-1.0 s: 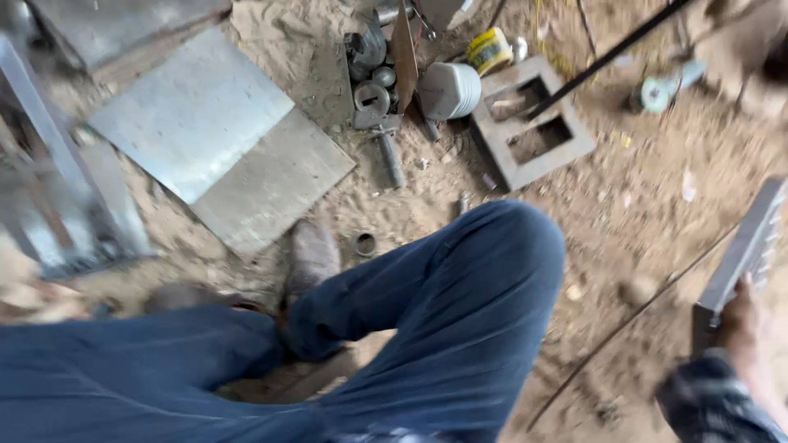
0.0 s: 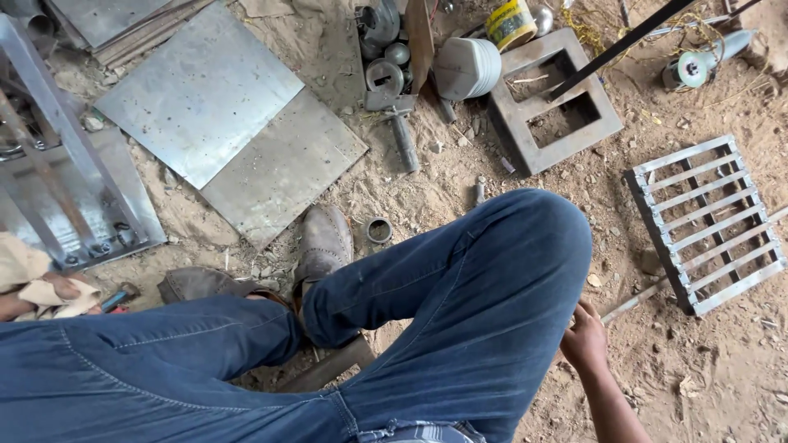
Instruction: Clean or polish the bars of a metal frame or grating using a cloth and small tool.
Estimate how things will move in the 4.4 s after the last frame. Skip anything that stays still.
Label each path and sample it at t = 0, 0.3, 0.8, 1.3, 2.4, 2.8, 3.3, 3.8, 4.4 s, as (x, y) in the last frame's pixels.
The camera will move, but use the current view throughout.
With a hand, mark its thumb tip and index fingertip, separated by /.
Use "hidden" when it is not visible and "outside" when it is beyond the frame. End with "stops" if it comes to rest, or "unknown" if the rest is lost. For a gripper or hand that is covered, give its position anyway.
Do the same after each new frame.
larger beige rag: hidden (37, 288) (79, 272) (134, 174) (124, 205) (119, 221) (106, 213) (193, 178) (145, 191)
right hand: (551, 311)/(564, 300) (557, 319)/(565, 312) (598, 273)/(600, 258) (383, 90)/(364, 49) (295, 165)/(274, 144) (305, 169)/(283, 150) (309, 177)/(288, 158) (242, 246)/(188, 128) (289, 206)/(242, 158)

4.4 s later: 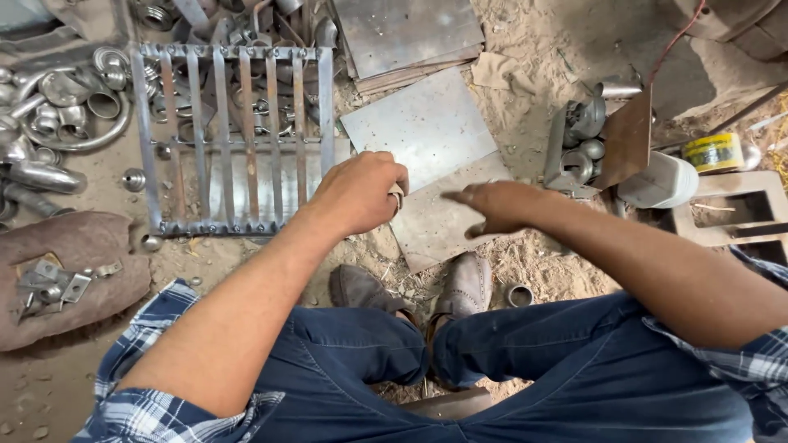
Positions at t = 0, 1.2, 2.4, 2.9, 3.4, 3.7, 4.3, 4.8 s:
welded steel grate with rusty bars: (234, 139) (234, 139) (234, 139) (234, 139) (234, 139) (234, 139) (234, 139) (260, 146)
larger beige rag: (396, 194) (419, 178) (443, 173) (420, 183) (412, 157) (392, 134) (247, 116) (271, 152)
smaller beige rag: hidden (441, 174) (459, 183) (452, 206) (462, 178) (476, 164) (485, 160) (476, 143)
left hand: (386, 200)/(399, 196) (413, 190)/(415, 178) (453, 195)/(428, 138) (411, 186)/(407, 126) (391, 151)/(387, 145) (350, 114)/(352, 115) (232, 107)/(230, 105) (274, 156)/(272, 156)
right hand: (468, 240)/(443, 190) (443, 184)/(442, 168) (449, 196)/(452, 153) (444, 186)/(443, 177) (461, 155)/(460, 153) (483, 143)/(484, 143) (489, 138)/(491, 134) (488, 132)/(488, 130)

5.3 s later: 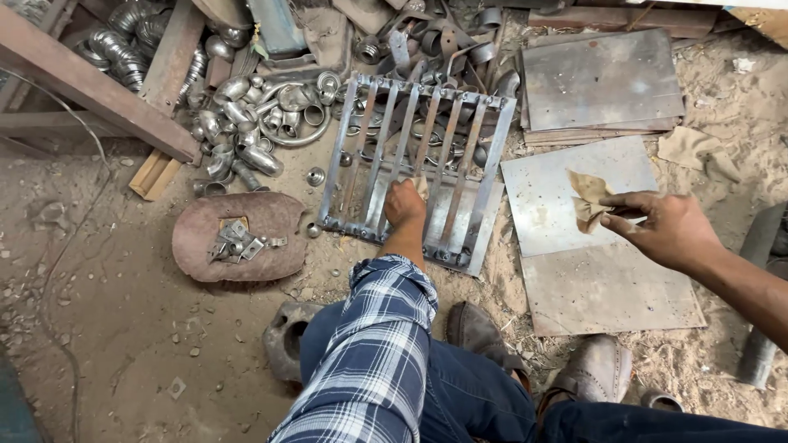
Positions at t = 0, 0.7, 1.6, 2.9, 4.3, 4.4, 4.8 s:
welded steel grate with rusty bars: (416, 170) (402, 179) (400, 185) (593, 217) (601, 214) stops
larger beige rag: (419, 187) (350, 186) (354, 192) hidden hidden (483, 168) (487, 182)
smaller beige rag: (589, 199) (509, 140) (479, 160) hidden hidden hidden hidden
left hand: (412, 192)/(408, 189) (358, 194)/(354, 193) (354, 200)/(355, 199) (590, 151)/(585, 154) unknown
right hand: (603, 221)/(605, 204) (525, 177)/(519, 159) (487, 159)/(478, 169) (647, 288)/(641, 290) (574, 264)/(569, 217) (660, 285)/(650, 208) outside

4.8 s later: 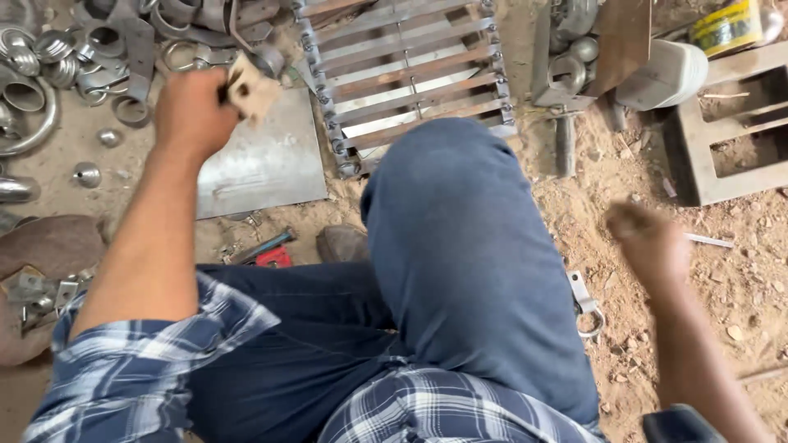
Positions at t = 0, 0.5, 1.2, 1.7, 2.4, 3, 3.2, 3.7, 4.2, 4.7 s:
larger beige rag: (251, 90) (238, 117) (238, 179) (99, 255) stops
blue-handled steel chisel: (262, 247) (262, 247) (262, 247) (262, 247) (262, 247) (236, 237) (233, 234) (231, 239) (232, 239) (279, 200)
left hand: (233, 105)/(229, 90) (216, 138)/(212, 120) (243, 205)/(239, 201) (286, 266)/(283, 252) (268, 250)/(263, 242) (281, 251)/(284, 248) (281, 250)/(283, 248) (280, 247)/(281, 246) (281, 243)/(282, 242) (312, 177)/(296, 173)
right hand: (609, 213)/(610, 210) (507, 236)/(499, 237) (623, 172)/(610, 164) (634, 156)/(628, 140) (627, 151)/(622, 124) (617, 146)/(610, 132) (618, 147)/(613, 134) (617, 146)/(614, 135) (617, 146)/(614, 135) (639, 125)/(624, 126)

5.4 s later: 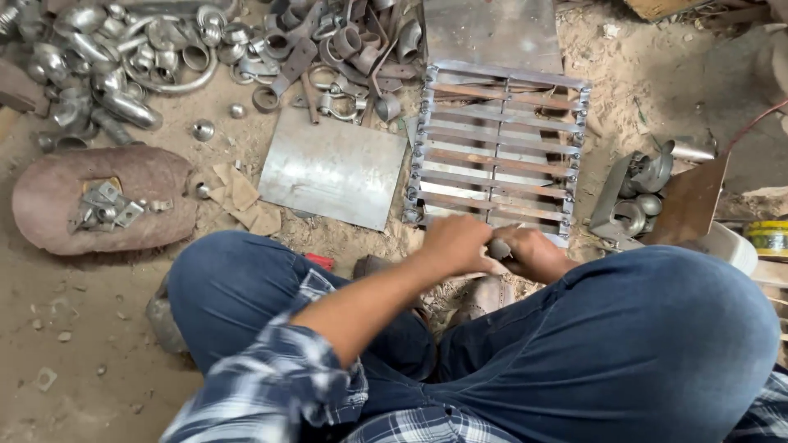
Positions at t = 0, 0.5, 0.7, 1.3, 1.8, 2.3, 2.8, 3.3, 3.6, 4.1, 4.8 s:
blue-handled steel chisel: (497, 249) (499, 215) (489, 235) (501, 208) (501, 209) (526, 178) (485, 229) stops
left hand: (491, 264)/(478, 245) (355, 212)/(357, 184) (359, 220)/(362, 191) (355, 228)/(358, 196) (350, 230)/(353, 200) (357, 229)/(362, 197) stops
right hand: (496, 258)/(492, 243) (498, 221)/(479, 210) (496, 232)/(474, 223) (500, 216)/(485, 203) (506, 220)/(491, 206) (514, 177)/(525, 173) (482, 225)/(486, 216) (485, 228)/(484, 224) (476, 233)/(480, 229) (483, 228)/(482, 224) (488, 229)/(481, 223)

